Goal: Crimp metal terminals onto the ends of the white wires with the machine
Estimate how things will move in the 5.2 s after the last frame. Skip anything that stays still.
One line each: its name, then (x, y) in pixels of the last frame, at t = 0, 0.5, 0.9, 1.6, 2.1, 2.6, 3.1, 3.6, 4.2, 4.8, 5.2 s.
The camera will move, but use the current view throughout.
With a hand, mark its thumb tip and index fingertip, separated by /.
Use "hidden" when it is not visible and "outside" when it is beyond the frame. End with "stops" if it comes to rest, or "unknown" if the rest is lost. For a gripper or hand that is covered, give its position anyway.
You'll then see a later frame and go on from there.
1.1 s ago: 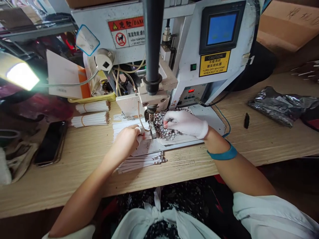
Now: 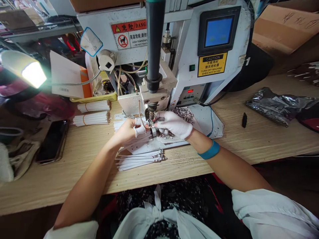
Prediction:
white wire: (143, 130) (143, 128) (143, 129) (143, 129) (143, 129) (143, 129) (143, 129) (145, 142) hidden hidden hidden
left hand: (148, 130)/(146, 133) (149, 130)/(146, 132) (149, 130)/(147, 132) (152, 132)/(146, 133) (151, 131)/(148, 133) (148, 130)/(146, 132) (150, 130)/(147, 132) (148, 143)/(147, 147) (143, 145)/(144, 147) (140, 138)/(144, 141) unknown
right hand: (153, 126)/(153, 121) (154, 126)/(154, 121) (153, 126)/(155, 121) (155, 125)/(157, 120) (154, 125)/(156, 120) (154, 125)/(156, 121) (154, 126)/(156, 120) (164, 130)/(162, 132) (161, 126)/(159, 126) (160, 123)/(161, 122) (154, 126)/(155, 121)

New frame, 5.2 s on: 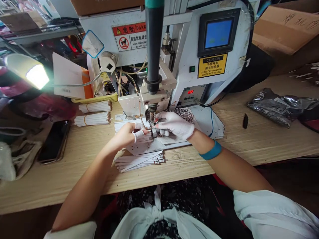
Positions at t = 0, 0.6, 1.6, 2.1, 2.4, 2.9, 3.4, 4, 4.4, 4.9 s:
white wire: (143, 133) (143, 129) (143, 130) (145, 143) hidden hidden hidden hidden hidden hidden
right hand: (154, 127)/(155, 122) (154, 127)/(155, 122) (155, 126)/(158, 121) (168, 118)/(166, 118) (162, 125)/(161, 124) (161, 123)/(160, 124) (161, 124)/(162, 123) (157, 125)/(154, 121) (154, 126)/(153, 122) (154, 126)/(154, 122)

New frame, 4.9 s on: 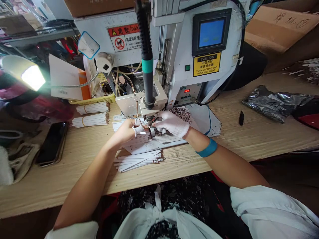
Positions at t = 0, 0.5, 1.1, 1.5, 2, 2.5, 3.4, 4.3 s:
white wire: (142, 131) (142, 131) (137, 163) (178, 193) hidden hidden hidden hidden
left hand: (145, 130)/(143, 134) (148, 129)/(144, 133) (132, 133)/(129, 140) (149, 161)/(151, 161) (139, 157)/(145, 159) (145, 131)/(143, 133) (146, 128)/(141, 134) (149, 129)/(147, 133)
right hand: (152, 125)/(151, 122) (163, 118)/(163, 112) (161, 152)/(159, 157) (199, 179)/(201, 184) (168, 133)/(165, 136) (158, 121)/(157, 121) (152, 126)/(152, 121) (152, 125)/(152, 121)

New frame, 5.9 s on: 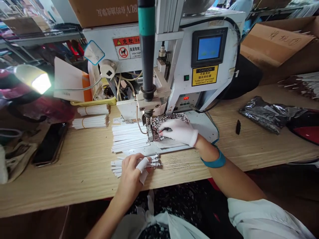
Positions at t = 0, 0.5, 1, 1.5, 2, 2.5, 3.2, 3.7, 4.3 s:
white wire: hidden hidden (138, 134) (139, 137) (139, 135) (140, 161) (144, 162) stops
left hand: (146, 166)/(150, 158) (147, 171)/(151, 159) (136, 137)/(138, 138) (142, 138)/(140, 140) (144, 133)/(140, 137) (147, 136)/(143, 140) (149, 134)/(146, 138) stops
right hand: (162, 132)/(160, 133) (158, 132)/(157, 134) (160, 127)/(159, 127) (159, 127)/(158, 127) (156, 129)/(157, 125) (151, 129)/(153, 125) stops

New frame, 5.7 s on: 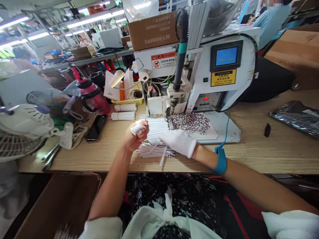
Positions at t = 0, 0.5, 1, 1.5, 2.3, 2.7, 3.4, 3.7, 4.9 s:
white wire: (163, 155) (147, 152) (138, 150) (128, 141) hidden hidden hidden hidden hidden
white wire: hidden hidden hidden hidden hidden (156, 125) (161, 123) (163, 123) (164, 123)
left hand: (149, 122)/(147, 126) (145, 132)/(144, 137) (130, 138)/(127, 139) (128, 134)/(129, 137) (166, 152)/(169, 145) (154, 128)/(158, 130) (163, 124)/(162, 127) (168, 122)/(164, 126) (171, 124)/(167, 127)
right hand: (163, 139)/(163, 140) (166, 141)/(163, 141) (164, 141)/(164, 142) (162, 133)/(160, 134) (186, 132)/(180, 133) (187, 124)/(183, 125) (180, 118)/(179, 118) (176, 120)/(173, 118) (172, 122)/(172, 118)

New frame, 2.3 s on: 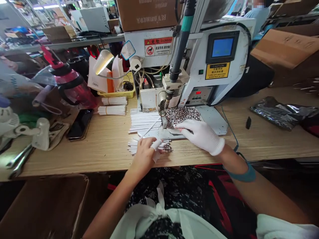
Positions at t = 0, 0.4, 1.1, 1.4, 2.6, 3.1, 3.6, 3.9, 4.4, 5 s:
white wire: hidden (149, 119) (154, 117) (156, 117) stops
left hand: (160, 148)/(163, 140) (147, 123)/(151, 125) (156, 118)/(155, 122) (162, 116)/(157, 121) (165, 118)/(160, 121) stops
right hand: (180, 127)/(174, 127) (181, 118)/(176, 119) (174, 112)/(172, 112) (170, 114)/(167, 112) (166, 116)/(166, 112) (166, 115)/(169, 112) (168, 115)/(170, 119) stops

